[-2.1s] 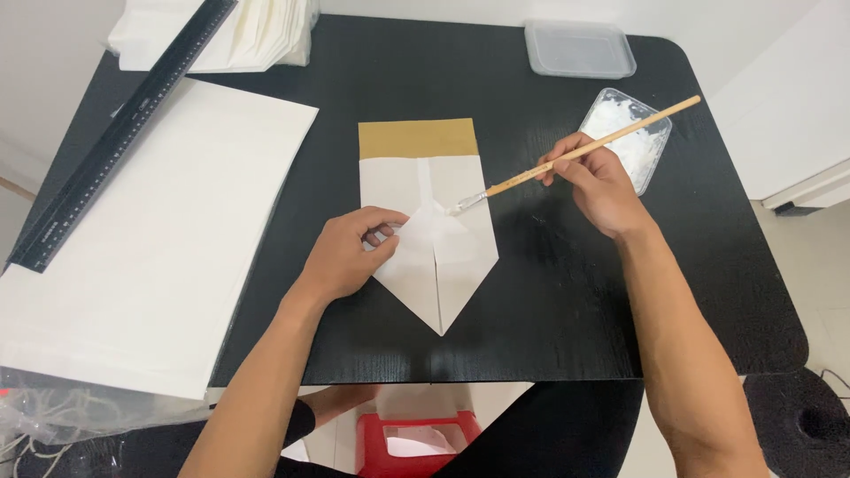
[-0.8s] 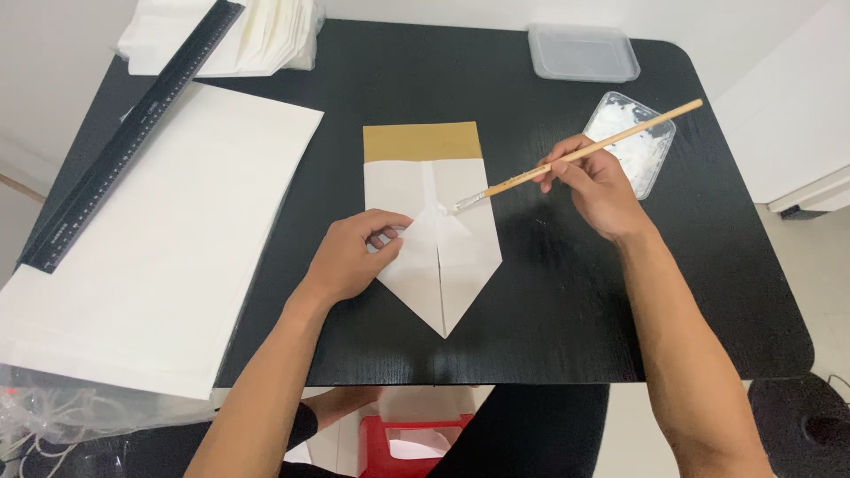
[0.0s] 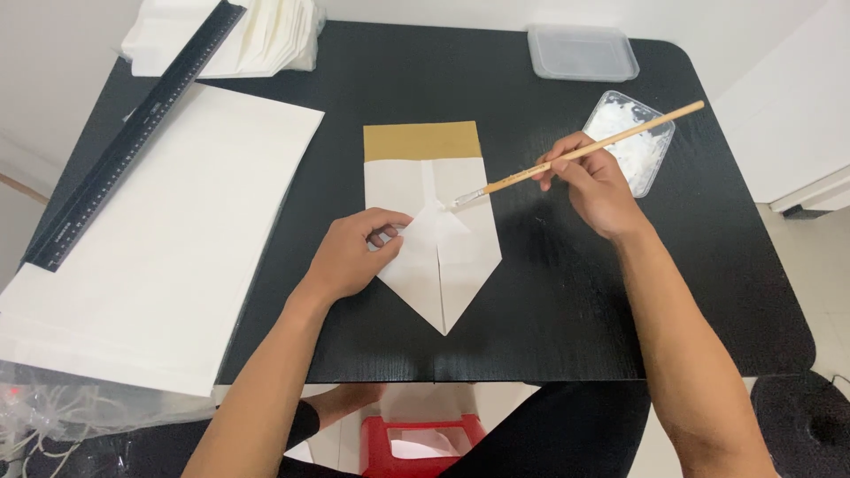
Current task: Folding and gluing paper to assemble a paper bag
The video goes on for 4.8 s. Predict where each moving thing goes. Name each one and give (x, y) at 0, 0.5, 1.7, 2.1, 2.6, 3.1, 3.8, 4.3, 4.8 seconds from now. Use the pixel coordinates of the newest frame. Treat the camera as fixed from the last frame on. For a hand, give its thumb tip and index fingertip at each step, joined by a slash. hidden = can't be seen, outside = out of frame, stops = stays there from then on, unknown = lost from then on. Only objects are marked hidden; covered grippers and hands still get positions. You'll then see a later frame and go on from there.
wooden-handled glue brush: (576, 155) (586, 153) (572, 153) (590, 146) (672, 121) (724, 126) (712, 150) (621, 252) (535, 313)
right hand: (552, 160)/(547, 159) (560, 162)/(556, 162) (546, 157)/(541, 157) (572, 148)/(567, 146) (652, 117)/(652, 121) (684, 134)/(673, 135) (681, 145)/(675, 149) (591, 243)/(578, 240) (513, 301)/(505, 289)

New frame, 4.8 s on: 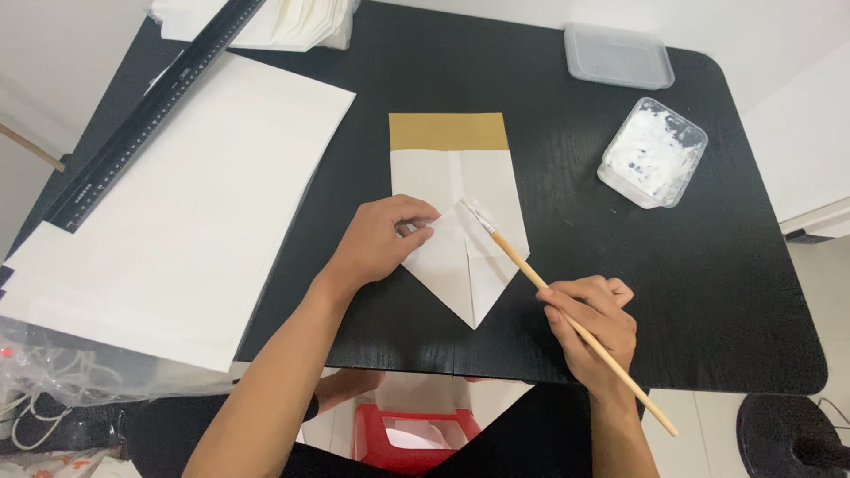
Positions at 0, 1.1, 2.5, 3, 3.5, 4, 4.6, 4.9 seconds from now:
right hand: (546, 301)/(539, 289) (545, 300)/(537, 280) (540, 302)/(540, 291) (541, 308)/(539, 307) (539, 308)/(536, 307) (541, 305)/(538, 305) (540, 307)/(534, 298) (546, 299)/(541, 290)

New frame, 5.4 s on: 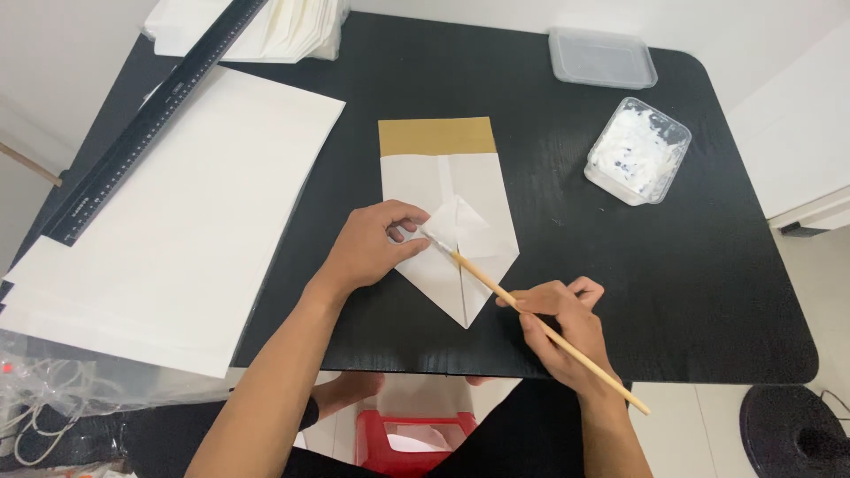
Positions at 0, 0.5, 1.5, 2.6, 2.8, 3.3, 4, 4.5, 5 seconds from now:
wooden-handled glue brush: (535, 320) (550, 309) (554, 308) (618, 269) (670, 167) (616, 156) (610, 160) (613, 162) (609, 169)
left hand: (426, 241)/(428, 222) (425, 241)/(428, 223) (424, 244)/(427, 218) (421, 234)/(425, 216) (409, 232)/(424, 206) stops
right hand: (521, 309)/(515, 312) (539, 298)/(531, 298) (544, 297)/(536, 284) (595, 268)/(601, 255) (638, 167)/(628, 163) (589, 155)/(581, 158) (579, 162)/(571, 163) (580, 161)/(572, 166) (575, 169)/(568, 170)

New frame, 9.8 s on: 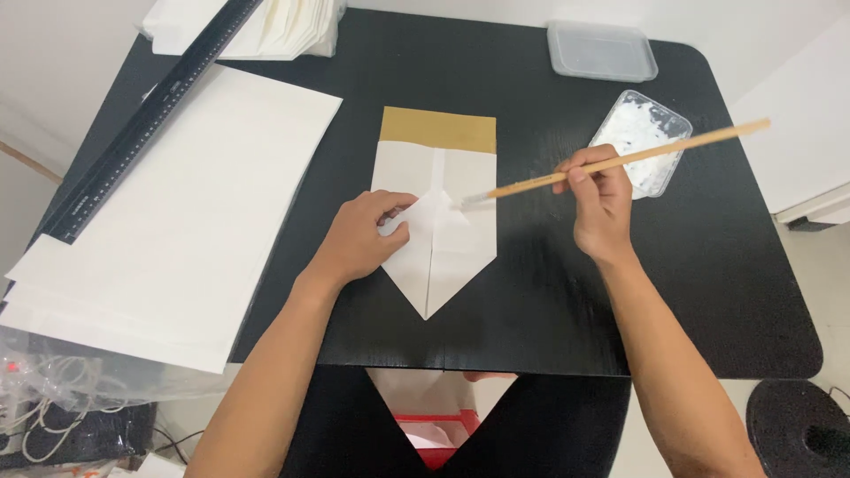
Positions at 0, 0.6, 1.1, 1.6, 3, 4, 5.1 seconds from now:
wooden-handled glue brush: (615, 162) (628, 159) (624, 161) (720, 163) (643, 194) stops
left hand: (403, 226)/(414, 204) (403, 227)/(415, 204) (402, 227)/(415, 204) (405, 224)/(415, 208) (409, 224)/(413, 205) (416, 222)/(420, 207) (409, 234)/(423, 235)
right hand: (577, 162)/(566, 170) (591, 157)/(581, 163) (583, 159)/(576, 165) (684, 148)/(683, 149) (651, 214)/(662, 169) (468, 231)/(465, 207) (473, 233)/(461, 226)

